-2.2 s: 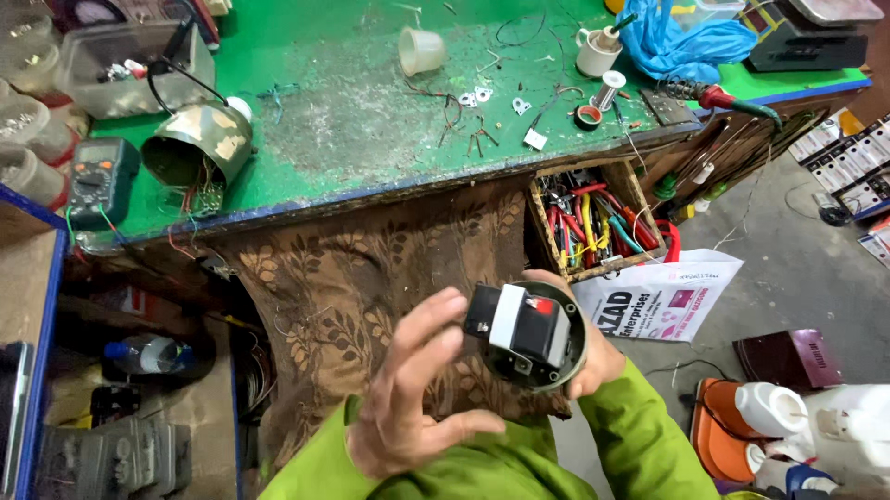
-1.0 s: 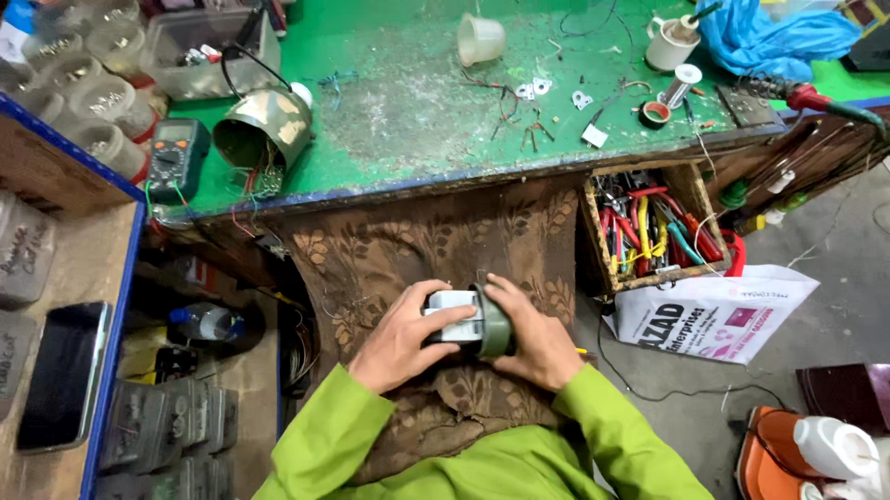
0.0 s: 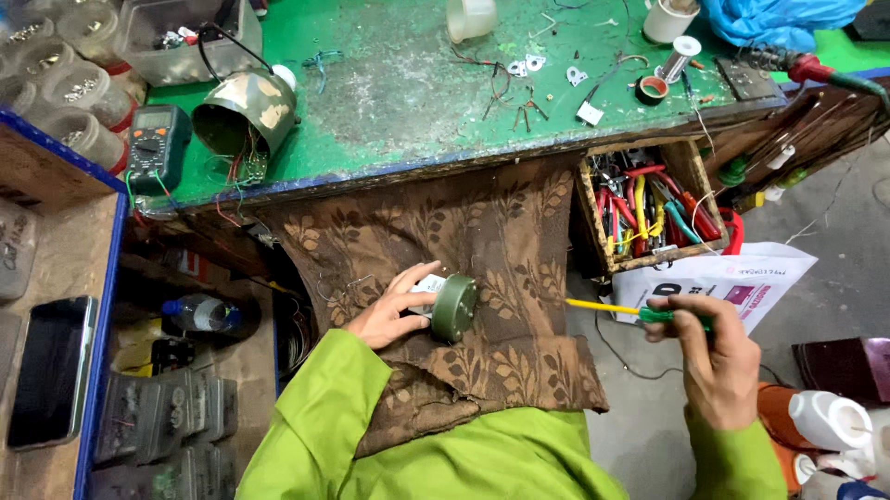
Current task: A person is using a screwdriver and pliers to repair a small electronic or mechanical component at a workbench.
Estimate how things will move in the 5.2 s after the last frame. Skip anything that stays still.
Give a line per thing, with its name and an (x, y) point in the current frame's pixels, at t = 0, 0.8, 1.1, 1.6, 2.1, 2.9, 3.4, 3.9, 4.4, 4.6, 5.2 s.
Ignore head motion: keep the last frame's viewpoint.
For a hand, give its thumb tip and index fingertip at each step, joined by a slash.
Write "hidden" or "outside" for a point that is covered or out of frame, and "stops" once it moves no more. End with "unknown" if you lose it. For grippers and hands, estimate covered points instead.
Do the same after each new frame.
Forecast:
green and yellow screwdriver: (640, 312) (556, 320) (554, 323) (552, 323) (551, 329) (551, 328) (551, 328) (551, 329) (550, 321) (549, 324) (547, 327)
left hand: (431, 322)/(447, 303) (440, 308)/(455, 287) stops
right hand: (669, 320)/(672, 299) (583, 336)/(591, 333) (579, 337)/(588, 332) (579, 342)/(587, 337) (575, 350)/(584, 346) (575, 349)/(584, 347) (575, 349)/(584, 345) (575, 350)/(585, 347) (592, 327)/(582, 338) (575, 341)/(573, 335) (578, 340)/(572, 338)

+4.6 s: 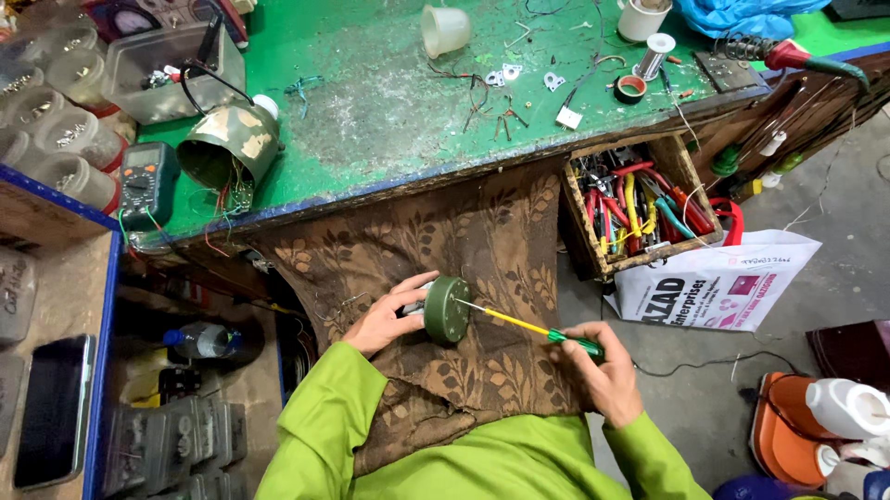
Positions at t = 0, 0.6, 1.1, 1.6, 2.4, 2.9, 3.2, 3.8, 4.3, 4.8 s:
left hand: (429, 318)/(443, 298) (430, 319)/(443, 298) (432, 323)/(443, 293) (424, 322)/(440, 299) (445, 305)/(440, 296) stops
right hand: (568, 344)/(566, 337) (571, 342)/(566, 340) (571, 329)/(565, 324) (574, 333)/(568, 329) (562, 347)/(570, 336) (563, 350)/(562, 336) (561, 350)/(561, 339) (560, 354)/(558, 342) (554, 349)/(554, 337) (557, 336)/(557, 319)

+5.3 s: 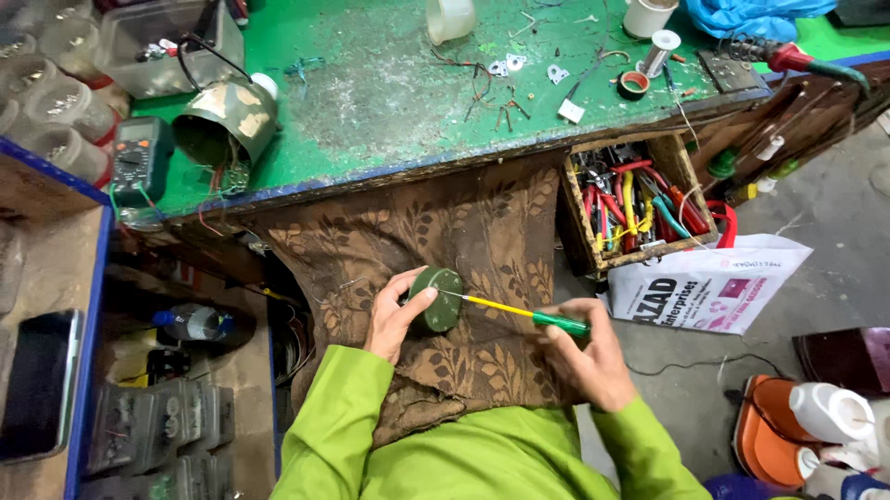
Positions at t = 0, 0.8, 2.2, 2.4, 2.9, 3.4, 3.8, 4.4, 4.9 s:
right hand: (551, 327)/(558, 317) (560, 321)/(565, 315) (561, 316)/(564, 312) (566, 312)/(566, 325) (562, 312)/(569, 311) stops

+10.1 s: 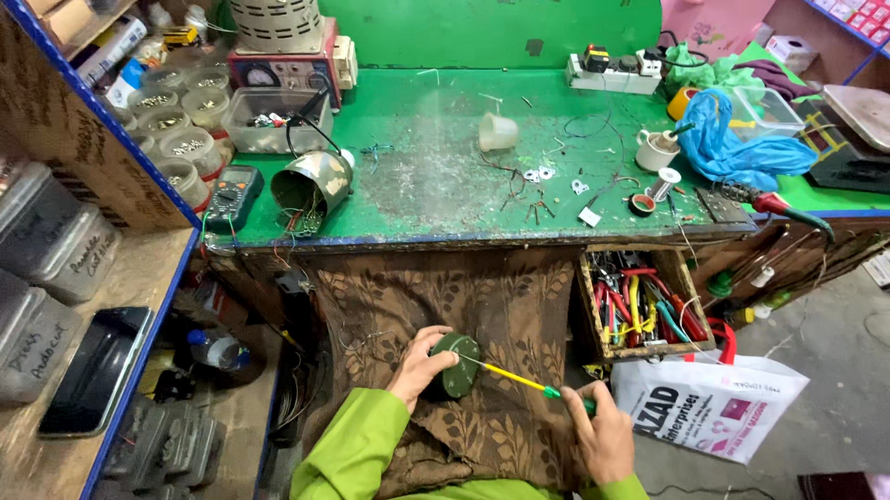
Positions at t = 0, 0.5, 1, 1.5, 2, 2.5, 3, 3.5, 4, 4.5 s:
green and yellow screwdriver: (533, 386) (533, 382) (535, 386) (535, 388) (533, 383) (542, 263) (481, 200) stops
left hand: (455, 356)/(460, 349) (456, 355)/(462, 349) (457, 357)/(461, 350) (455, 356)/(460, 350) (455, 356)/(461, 350) (459, 358)/(459, 343) (424, 349)/(436, 334) (416, 378)/(445, 329) (422, 386)/(448, 338) (432, 396)/(436, 340)
right hand: (566, 394)/(577, 405) (566, 397)/(577, 404) (560, 401)/(575, 395) (566, 396)/(581, 409) (566, 390)/(581, 408) (562, 289)/(562, 272) (546, 241)/(552, 225) (714, 348)/(716, 350) (641, 314)/(642, 323) (635, 293)/(645, 297)

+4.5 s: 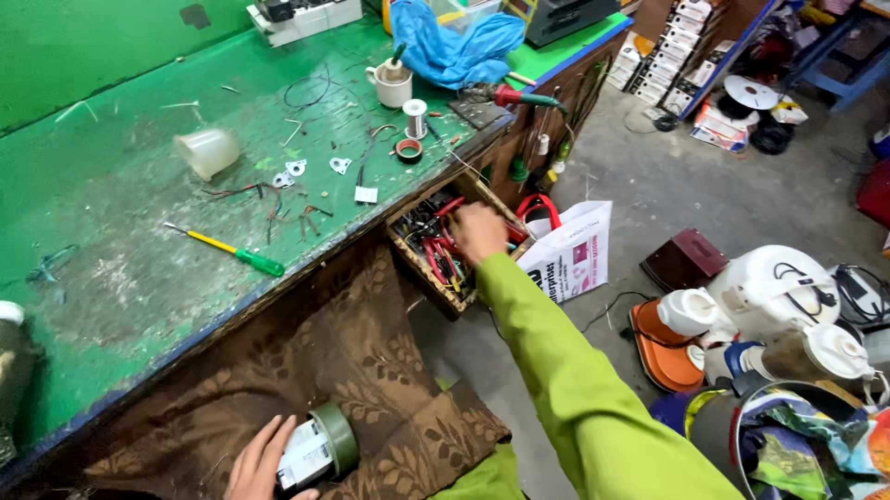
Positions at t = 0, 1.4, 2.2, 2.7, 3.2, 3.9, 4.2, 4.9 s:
red and green soldering iron: (508, 96) (508, 96) (648, 134) (735, 151) (807, 165) (552, 101) (526, 92) (525, 93)
left hand: (327, 478)/(297, 414) (598, 387)/(606, 388) (470, 403)/(487, 395) (602, 394)/(610, 384) (544, 499)/(564, 461) outside/(296, 482) outside/(254, 457) outside
right hand: (456, 228)/(466, 225) (658, 227)/(637, 213) (667, 148)/(642, 133) unknown

